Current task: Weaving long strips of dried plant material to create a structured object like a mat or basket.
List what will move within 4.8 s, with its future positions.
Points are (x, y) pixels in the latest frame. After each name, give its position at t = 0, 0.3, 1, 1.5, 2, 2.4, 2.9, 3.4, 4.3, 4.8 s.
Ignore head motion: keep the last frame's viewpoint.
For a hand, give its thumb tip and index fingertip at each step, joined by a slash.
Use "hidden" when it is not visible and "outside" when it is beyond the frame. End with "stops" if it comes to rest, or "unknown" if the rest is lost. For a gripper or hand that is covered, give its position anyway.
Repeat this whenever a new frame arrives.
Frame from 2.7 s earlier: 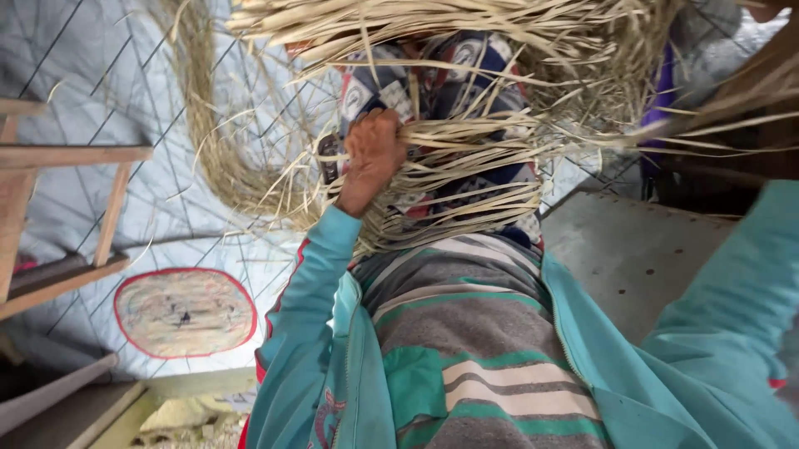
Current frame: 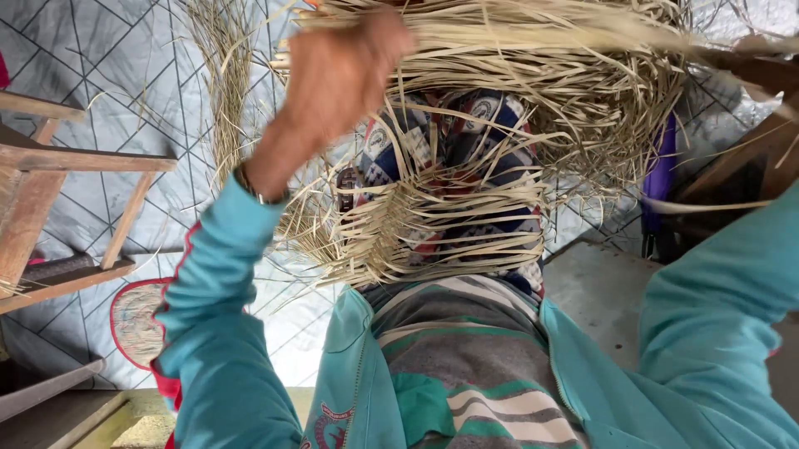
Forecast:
long dried leaf strip: hidden hidden hidden hidden hidden hidden hidden hidden (477, 135) (455, 118)

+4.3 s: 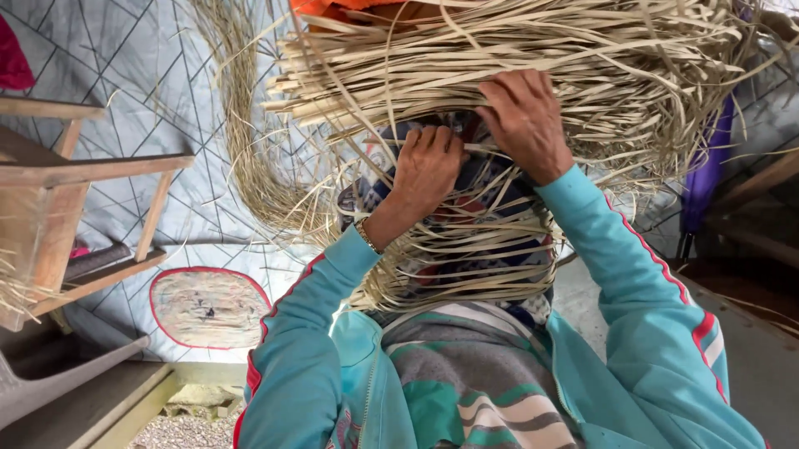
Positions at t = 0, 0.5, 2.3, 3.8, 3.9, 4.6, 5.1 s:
flat bamboo stick: hidden hidden outside (539, 90) (486, 111) (575, 59) (734, 26)
long dried leaf strip: (481, 147) (458, 127) (417, 130) (465, 137) (459, 163) (509, 164) (471, 157)
left hand: (462, 151)/(451, 140) (427, 139)/(430, 127) (370, 170)/(381, 173) (425, 168)/(426, 174) (441, 173)/(445, 175) (472, 224)/(461, 236) (422, 221)/(414, 237)
right hand: (478, 104)/(484, 89) (493, 125)/(492, 129) outside (502, 82)/(504, 105) (451, 135)/(460, 140) (561, 49)/(567, 91) (703, 24)/(745, 6)

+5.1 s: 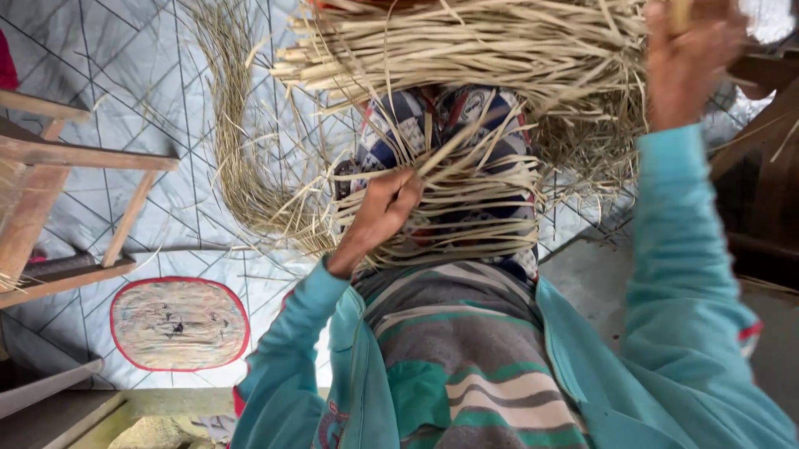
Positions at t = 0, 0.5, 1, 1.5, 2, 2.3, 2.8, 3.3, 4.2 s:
flat bamboo stick: (680, 15) (478, 82) (565, 38) (511, 82) (446, 80) (491, 67) (551, 75) (525, 83) (555, 83)
long dried leaf strip: (462, 135) (460, 134) (484, 159) (466, 162) (446, 150) (448, 154) (437, 131) (498, 130) (483, 162)
left hand: (417, 193)/(411, 209) (469, 146)/(460, 168) (433, 219)/(434, 226) (430, 192)/(437, 199) (439, 161)/(430, 188) (414, 210)/(408, 214) (247, 188)/(245, 186) (489, 142)/(489, 145) (443, 200)/(447, 211)
right hand: (655, 16)/outside (459, 112)/(478, 147) (552, 45)/(547, 71) (487, 121)/(487, 111) (437, 102)/(458, 141) (478, 65)/(483, 92) (536, 82)/(539, 103) (502, 97)/(511, 120) (532, 82)/(528, 98)

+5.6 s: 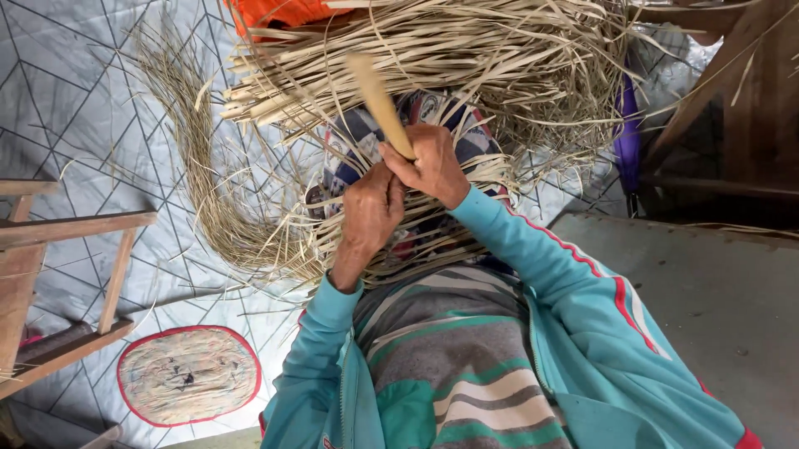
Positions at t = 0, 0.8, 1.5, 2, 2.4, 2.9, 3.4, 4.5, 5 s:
flat bamboo stick: (387, 118) (533, 54) (549, 77) (455, 89) (374, 100) (399, 66) (455, 31) (428, 53) (522, 20)
long dried leaf strip: (397, 168) (422, 184) (454, 142) (409, 84) (386, 156) (402, 148) (411, 163) (399, 172) (404, 165)
left hand: (395, 168)/(400, 171) (338, 263)/(338, 282) (368, 157)/(368, 161) (333, 165)/(337, 166) (389, 167)/(391, 155) (395, 182)/(396, 194) (372, 239)/(376, 252) (373, 238)/(358, 260) (283, 293)/(287, 297)
right hand: (379, 140)/(405, 168) (515, 63)/(519, 78) (530, 94)/(547, 125) unknown

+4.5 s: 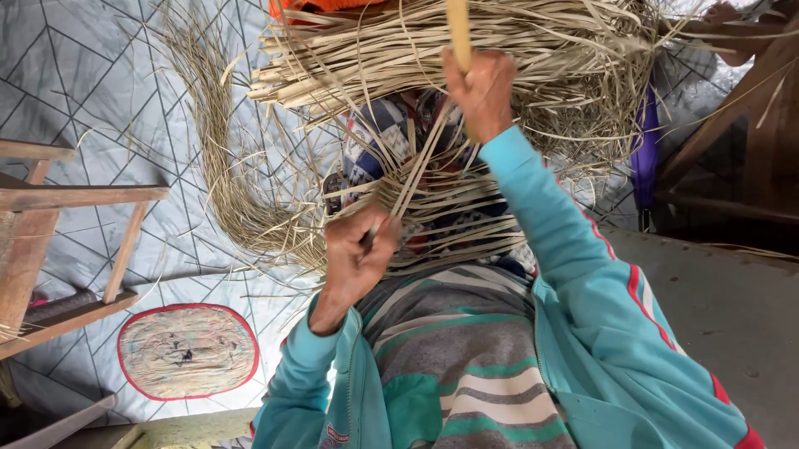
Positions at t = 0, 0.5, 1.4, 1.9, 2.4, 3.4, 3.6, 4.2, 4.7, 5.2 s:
flat bamboo stick: (461, 44) (556, 19) (453, 56) (569, 8) (600, 49) (393, 113) (439, 47) (563, 29) (540, 81) (370, 130)
long dried leaf strip: (422, 162) (425, 157) (434, 144) (450, 156) (390, 185) (397, 179) (406, 147) (422, 163) (418, 185) (403, 203)
left hand: (392, 227)/(376, 248) (296, 275)/(300, 279) (415, 190)/(412, 202) (358, 263)/(362, 275) (347, 228)/(367, 242) (387, 181)/(386, 204) (369, 201)/(369, 222) (319, 268)/(318, 288) (379, 238)/(375, 261) (399, 212)/(400, 241)
right hand: (445, 53)/(457, 88) (545, 21)/(547, 33) (439, 71)/(454, 100) outside/(577, 17) outside/(554, 28) (375, 131)/(406, 157) (415, 56)/(430, 87) outside (530, 23)/(541, 12) (381, 157)/(414, 179)

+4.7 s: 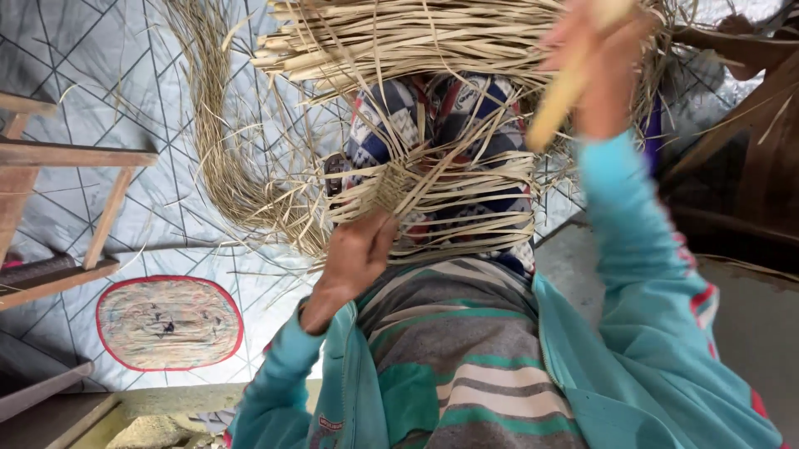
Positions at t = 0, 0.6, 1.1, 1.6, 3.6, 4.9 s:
flat bamboo stick: (574, 72) (394, 106) (548, 25) (649, 70) hidden (502, 65)
long dried leaf strip: (437, 168) (422, 185) (456, 170) (452, 128) (279, 174) hidden
left hand: (392, 219)/(386, 242) (418, 192)/(416, 222) (385, 271)/(375, 288) (304, 268)/(308, 271) (263, 128)/(269, 127) (464, 98)/(464, 75)
right hand: (573, 10)/(584, 0) (403, 135)/(433, 162) (536, 17)/(544, 47) outside unknown

